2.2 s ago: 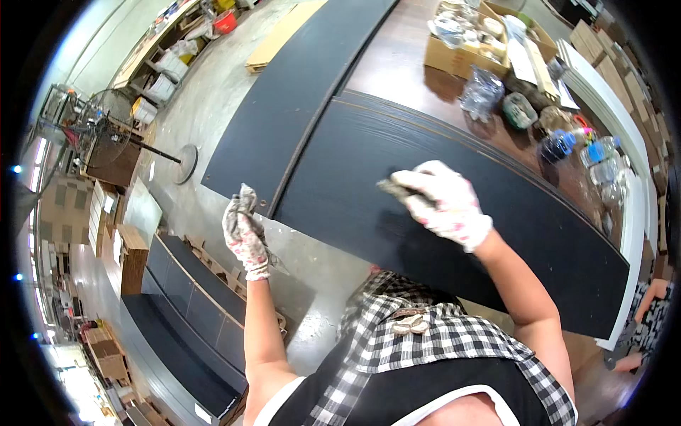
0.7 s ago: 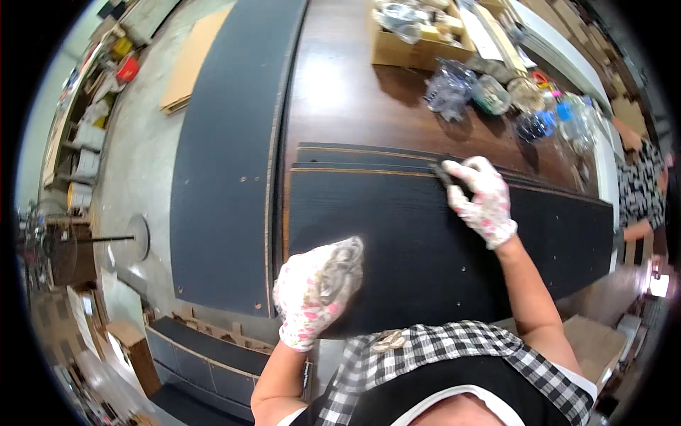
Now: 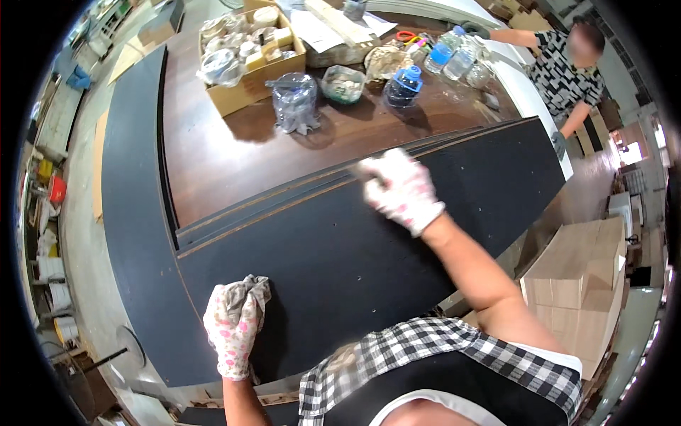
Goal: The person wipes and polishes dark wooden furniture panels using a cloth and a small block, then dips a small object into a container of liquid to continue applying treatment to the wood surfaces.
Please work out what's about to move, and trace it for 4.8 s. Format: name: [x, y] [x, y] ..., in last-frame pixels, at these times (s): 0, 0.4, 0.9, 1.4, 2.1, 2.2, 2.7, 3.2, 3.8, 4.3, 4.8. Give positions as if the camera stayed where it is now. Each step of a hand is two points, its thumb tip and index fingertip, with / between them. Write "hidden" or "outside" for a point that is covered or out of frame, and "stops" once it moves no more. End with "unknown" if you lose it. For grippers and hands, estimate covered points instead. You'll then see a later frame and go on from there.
crumpled grey cloth: [249, 294] [296, 272] [439, 211] [460, 178] [462, 175] [464, 175] hidden hidden [408, 243] [312, 324] [277, 307]
small sanding block: [362, 171] [413, 150] [499, 122] [533, 110] [474, 117] [488, 112] [552, 114] [506, 128] [433, 163] [205, 243] [380, 170]
left hand: [250, 295]/[247, 287] [299, 272]/[299, 261] [442, 209]/[437, 203] [461, 176]/[456, 170] [465, 176]/[459, 169] [467, 176]/[460, 168] [469, 176]/[458, 171] [465, 177]/[456, 169] [416, 256]/[410, 236] [324, 328]/[299, 312] [295, 316]/[266, 290]
right hand: [373, 181]/[366, 168] [422, 160]/[419, 148] [502, 130]/[499, 119] [536, 117]/[533, 111] [485, 138]/[475, 131] [497, 126]/[489, 115] [554, 121]/[553, 114] [510, 142]/[508, 134] [439, 176]/[434, 158] [211, 256]/[214, 240] [391, 176]/[385, 159]

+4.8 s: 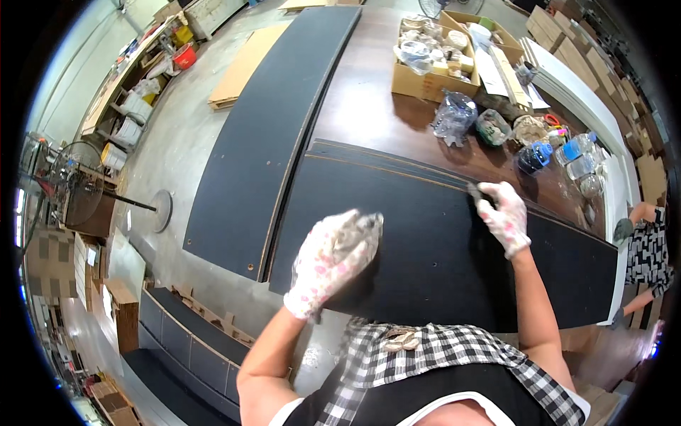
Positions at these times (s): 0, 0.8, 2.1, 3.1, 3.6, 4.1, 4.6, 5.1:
crumpled grey cloth: [359, 234] [484, 236] [571, 317] [451, 320] [570, 290] [598, 198] [129, 112] [590, 185]
small sanding block: [478, 194] [573, 273] [594, 317] [534, 210] [650, 240] [639, 188] [636, 183] [645, 179]
long dark wooden panel: [442, 250] [442, 250] [442, 250] [442, 250] [471, 209] [460, 166] [456, 157] [493, 179]
left hand: [366, 251]/[361, 217] [474, 261]/[498, 237] [559, 332]/[579, 317] [448, 334]/[464, 321] [547, 293]/[599, 271] [595, 204]/[609, 187] [138, 100]/[143, 89] [589, 193]/[600, 168]
right hand: [482, 202]/[484, 188] [571, 283]/[586, 266] [593, 326]/[599, 317] [536, 220]/[544, 195] [647, 258]/[663, 226] [640, 201]/[657, 185] [638, 196]/[656, 180] [640, 191]/[657, 182]

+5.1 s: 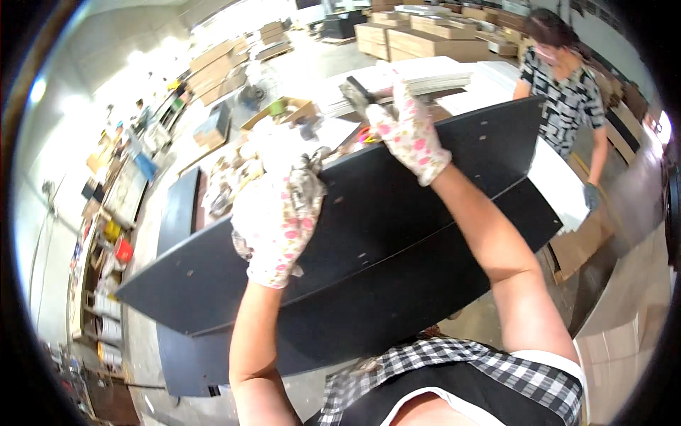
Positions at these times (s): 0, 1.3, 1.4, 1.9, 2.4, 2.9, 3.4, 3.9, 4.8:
crumpled grey cloth: [300, 186] [457, 129] [416, 136] [201, 243] [182, 329] [183, 366] [209, 412] outside outside
small sanding block: [359, 96] [548, 154] [528, 130] [461, 97] [488, 93] [436, 282] [424, 271] [230, 310] [198, 311]
long dark wooden panel: [367, 213] [379, 210] [359, 220] [319, 236] [304, 239] [311, 258] [305, 294] [203, 320] [194, 331]
left hand: [311, 190]/[295, 165] [462, 144]/[454, 103] [423, 150]/[408, 112] [205, 251]/[188, 231] [138, 307]/[141, 307] [141, 324]/[140, 323] [165, 383]/[168, 383] outside outside
right hand: [367, 110]/[381, 71] [552, 170]/[559, 147] [532, 150]/[541, 117] [471, 109]/[481, 83] [487, 106]/[488, 82] [450, 276]/[428, 278] [440, 275]/[417, 260] [237, 313]/[231, 307] [204, 325]/[201, 315]

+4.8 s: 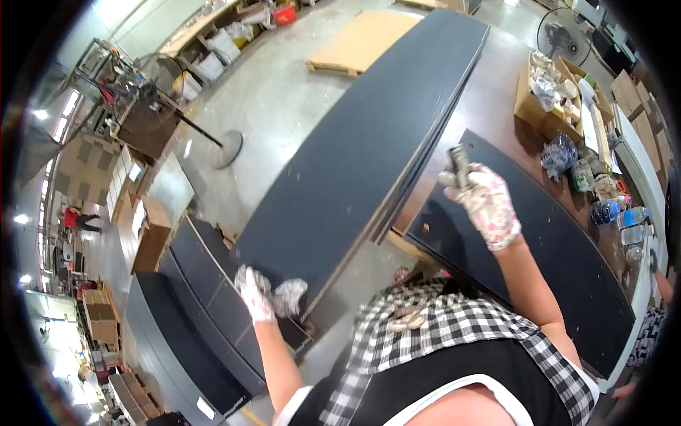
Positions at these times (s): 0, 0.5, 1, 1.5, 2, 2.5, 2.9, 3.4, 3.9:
crumpled grey cloth: [283, 296] [320, 233] [320, 207] [504, 245] [511, 252] [502, 265] [507, 259] [480, 263] [533, 250]
small sanding block: [459, 167] [554, 224] [577, 236] [543, 195] [510, 169] [463, 147] [529, 196] [560, 224] [593, 264]
long dark wooden panel: [367, 149] [386, 123] [407, 97] stops
left hand: [250, 268]/[246, 264] [285, 206]/[280, 202] [282, 168]/[278, 159] [504, 255]/[510, 239] [503, 268]/[518, 245] [501, 274]/[517, 254] [492, 273]/[513, 252] [468, 266]/[486, 256] [529, 255]/[542, 245]
right hand: [452, 187]/[452, 171] [560, 234]/[552, 214] [582, 246]/[584, 227] [547, 206]/[549, 194] [517, 182]/[517, 167] [466, 157]/[467, 147] [528, 205]/[533, 193] [558, 234]/[562, 228] [590, 271]/[593, 267]

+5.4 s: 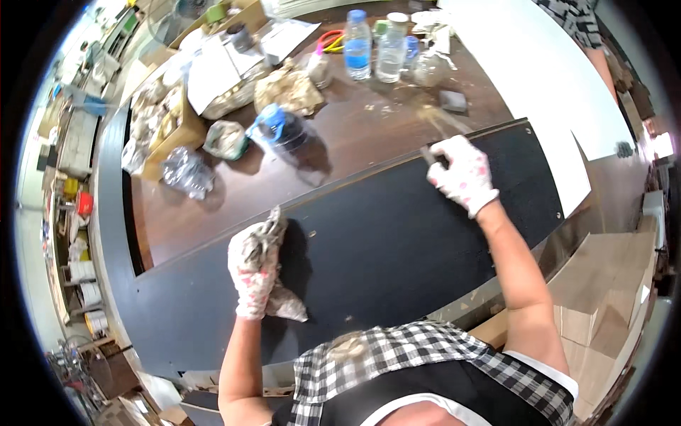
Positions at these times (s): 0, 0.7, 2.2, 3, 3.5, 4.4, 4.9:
crumpled grey cloth: [268, 250] [197, 335] [241, 300] [307, 219] [305, 229] [506, 147] [386, 194]
small sanding block: [432, 157] [176, 262] [386, 168] [473, 138] [480, 131] [554, 201] [556, 197]
long dark wooden panel: [356, 256] [356, 256] [356, 256] [356, 256] [356, 256] [356, 256] [381, 261]
left hand: [274, 239]/[272, 226] [200, 338]/[197, 326] [246, 292]/[240, 277] [317, 208]/[311, 197] [309, 217]/[299, 199] [512, 150]/[517, 120] [389, 196]/[387, 158]
right hand: [432, 169]/[436, 153] [184, 267]/[172, 255] [387, 180]/[391, 163] [485, 142]/[481, 130] [484, 135]/[484, 129] [557, 210]/[560, 193] [562, 204]/[563, 187]

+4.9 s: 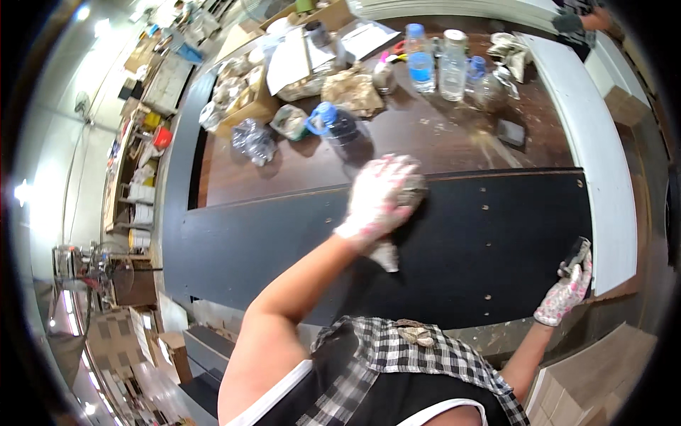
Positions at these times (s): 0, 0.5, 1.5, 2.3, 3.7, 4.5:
crumpled grey cloth: [404, 194] [235, 217] [552, 282] [498, 258] [484, 316] [378, 316]
small sanding block: [575, 257] [591, 279] [581, 339] [572, 165] [582, 293] [541, 308]
long dark wooden panel: [394, 250] [379, 253] [414, 214] stops
left hand: [408, 197]/[412, 166] [234, 196]/[230, 189] [538, 291]/[561, 277] [487, 275]/[515, 254] [468, 334]/[494, 330] [380, 313]/[392, 298]
right hand: [577, 266]/[585, 250] [587, 282]/[598, 268] [576, 347]/[587, 340] [576, 181]/[576, 163] [571, 303]/[585, 293] [524, 315]/[531, 308]

